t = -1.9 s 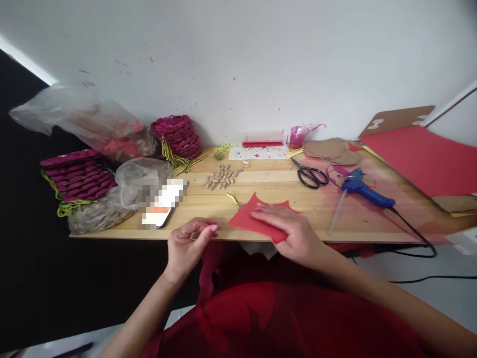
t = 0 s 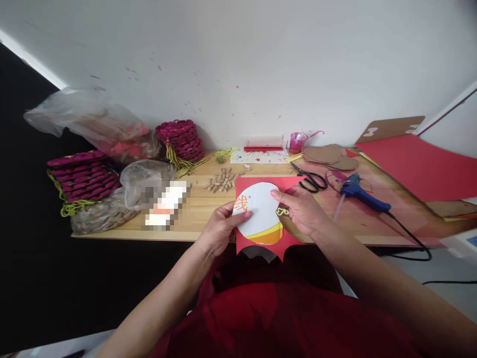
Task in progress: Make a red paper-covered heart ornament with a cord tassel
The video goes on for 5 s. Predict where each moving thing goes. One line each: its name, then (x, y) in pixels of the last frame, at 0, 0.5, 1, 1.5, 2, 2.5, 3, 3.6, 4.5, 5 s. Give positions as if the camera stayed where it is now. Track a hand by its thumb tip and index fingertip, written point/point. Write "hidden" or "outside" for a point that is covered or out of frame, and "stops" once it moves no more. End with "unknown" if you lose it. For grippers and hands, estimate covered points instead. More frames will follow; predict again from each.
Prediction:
red paper-covered heart ornament with cord tassel: (260, 215) (246, 201) (232, 191) (231, 194) (247, 195) (257, 201) (259, 201) stops
black scissors: (309, 180) (304, 176) (304, 177) (311, 169) (293, 200) (294, 202) (293, 204) (296, 203) (300, 200) (303, 199)
left hand: (254, 214)/(253, 205) (239, 199)/(235, 187) (226, 192)/(221, 182) (225, 195)/(220, 186) (239, 192)/(234, 181) (250, 199)/(244, 188) (252, 199)/(246, 190) (252, 198)/(246, 187) (256, 198)/(248, 183) (255, 197)/(252, 186)
right hand: (271, 191)/(273, 194) (304, 180)/(307, 179) (307, 180)/(311, 176) (304, 169)/(302, 174) (281, 200)/(286, 210) (278, 197)/(275, 210) (278, 197)/(282, 211) (278, 201)/(291, 213) (283, 197)/(294, 211) (285, 202)/(303, 214)

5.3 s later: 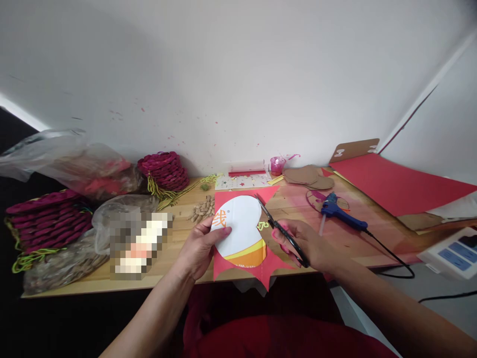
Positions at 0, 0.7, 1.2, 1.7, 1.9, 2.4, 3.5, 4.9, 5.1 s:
red paper-covered heart ornament with cord tassel: (240, 233) (238, 234) (238, 235) (239, 235) (241, 232) (232, 231) (244, 229) (254, 236) (253, 238)
black scissors: (282, 232) (285, 233) (283, 228) (282, 223) (281, 221) (279, 209) (283, 198) stops
left hand: (233, 229)/(231, 217) (230, 228)/(230, 215) (232, 228)/(234, 217) (234, 228)/(236, 217) (235, 225)/(237, 213) (228, 225)/(228, 215) (227, 241)/(234, 238) (246, 275)/(250, 268) (248, 249)/(243, 233)
right hand: (268, 235)/(288, 244) (274, 238)/(293, 244) (271, 235)/(287, 241) (270, 222)/(283, 237) (268, 224)/(285, 233) (267, 209)/(278, 218) (270, 227)/(265, 214) (271, 233)/(276, 233) (262, 250)/(266, 246)

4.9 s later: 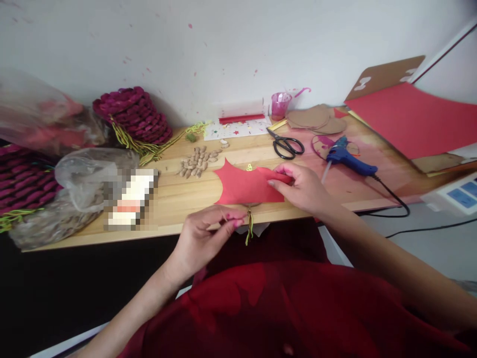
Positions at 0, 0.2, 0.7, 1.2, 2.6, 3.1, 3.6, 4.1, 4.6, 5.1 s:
blue hot glue gun: (345, 157) (345, 157) (345, 157) (345, 157) (345, 157) (344, 155) (343, 156) (370, 157) (305, 192) (270, 187)
left hand: (241, 223)/(245, 217) (242, 198)/(237, 183) (239, 199)/(238, 199) (237, 201)/(238, 199) (226, 203)/(234, 194) (231, 208)/(242, 200) (231, 200)/(236, 199) (223, 189)/(225, 185) (235, 170)/(235, 172) (240, 176)/(240, 178)
right hand: (269, 182)/(275, 181) (259, 199)/(263, 195) (262, 200)/(263, 200) (262, 199)/(262, 199) (305, 175)/(299, 170) (345, 165)/(350, 148) (348, 166)/(353, 147) (322, 183)/(321, 177) (291, 210)/(294, 214) (264, 200)/(290, 211)

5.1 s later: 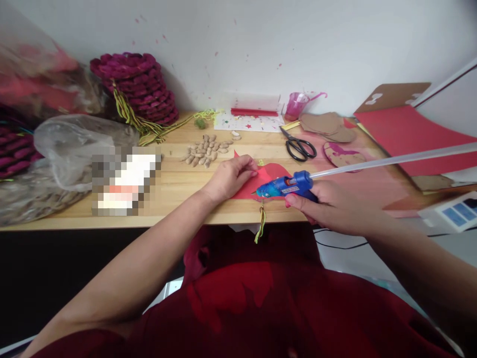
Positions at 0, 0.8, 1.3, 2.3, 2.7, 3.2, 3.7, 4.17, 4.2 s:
blue hot glue gun: (291, 186) (289, 184) (288, 183) (288, 184) (287, 183) (292, 183) (299, 182) (310, 183) (310, 183)
right hand: (285, 199)/(307, 213) (280, 194)/(305, 209) (280, 194)/(299, 208) (280, 195)/(292, 206) (279, 195)/(290, 205) (284, 193)/(305, 207) (291, 192)/(314, 208) (301, 193)/(326, 210) (301, 193)/(327, 210)

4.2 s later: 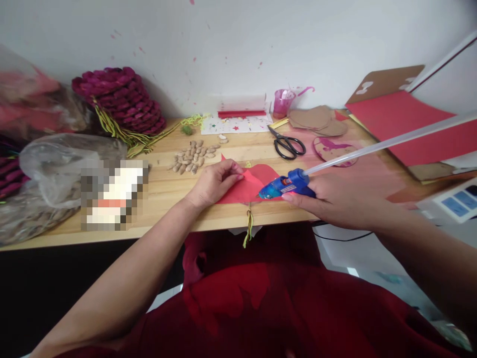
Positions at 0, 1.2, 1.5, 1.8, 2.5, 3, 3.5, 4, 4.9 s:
blue hot glue gun: (290, 184) (304, 187) (322, 184) (351, 164) (346, 161) stops
left hand: (242, 176)/(240, 176) (242, 176)/(240, 177) (244, 176)/(240, 177) (243, 175)/(240, 175) (234, 173)/(236, 172) (237, 194)/(243, 194) (240, 199)/(245, 196) (232, 210)/(243, 203) (231, 209)/(241, 201)
right hand: (283, 195)/(312, 210) (297, 199)/(319, 213) (314, 196)/(335, 215) (340, 176)/(351, 198) (348, 169)/(354, 151) (269, 196)/(272, 195) (271, 198)/(271, 199) (274, 202)/(266, 202) (275, 199)/(267, 201)

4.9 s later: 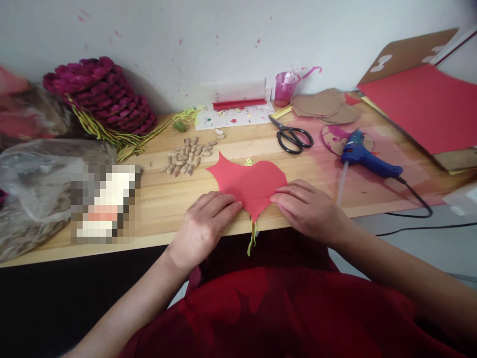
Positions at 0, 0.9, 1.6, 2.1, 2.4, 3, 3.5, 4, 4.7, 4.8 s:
left hand: (232, 214)/(243, 205) (232, 212)/(244, 203) (231, 212)/(243, 205) (232, 211)/(242, 205) (226, 209)/(239, 203) (233, 209)/(243, 195) (234, 214)/(247, 198) (231, 215)/(247, 204) stops
right hand: (281, 201)/(271, 203) (281, 201)/(271, 202) (283, 202)/(271, 204) (284, 203)/(271, 202) (285, 201)/(271, 197) (254, 233)/(249, 205) (256, 233)/(249, 207) (257, 230)/(256, 201) (254, 236)/(254, 200) (256, 235)/(256, 200)

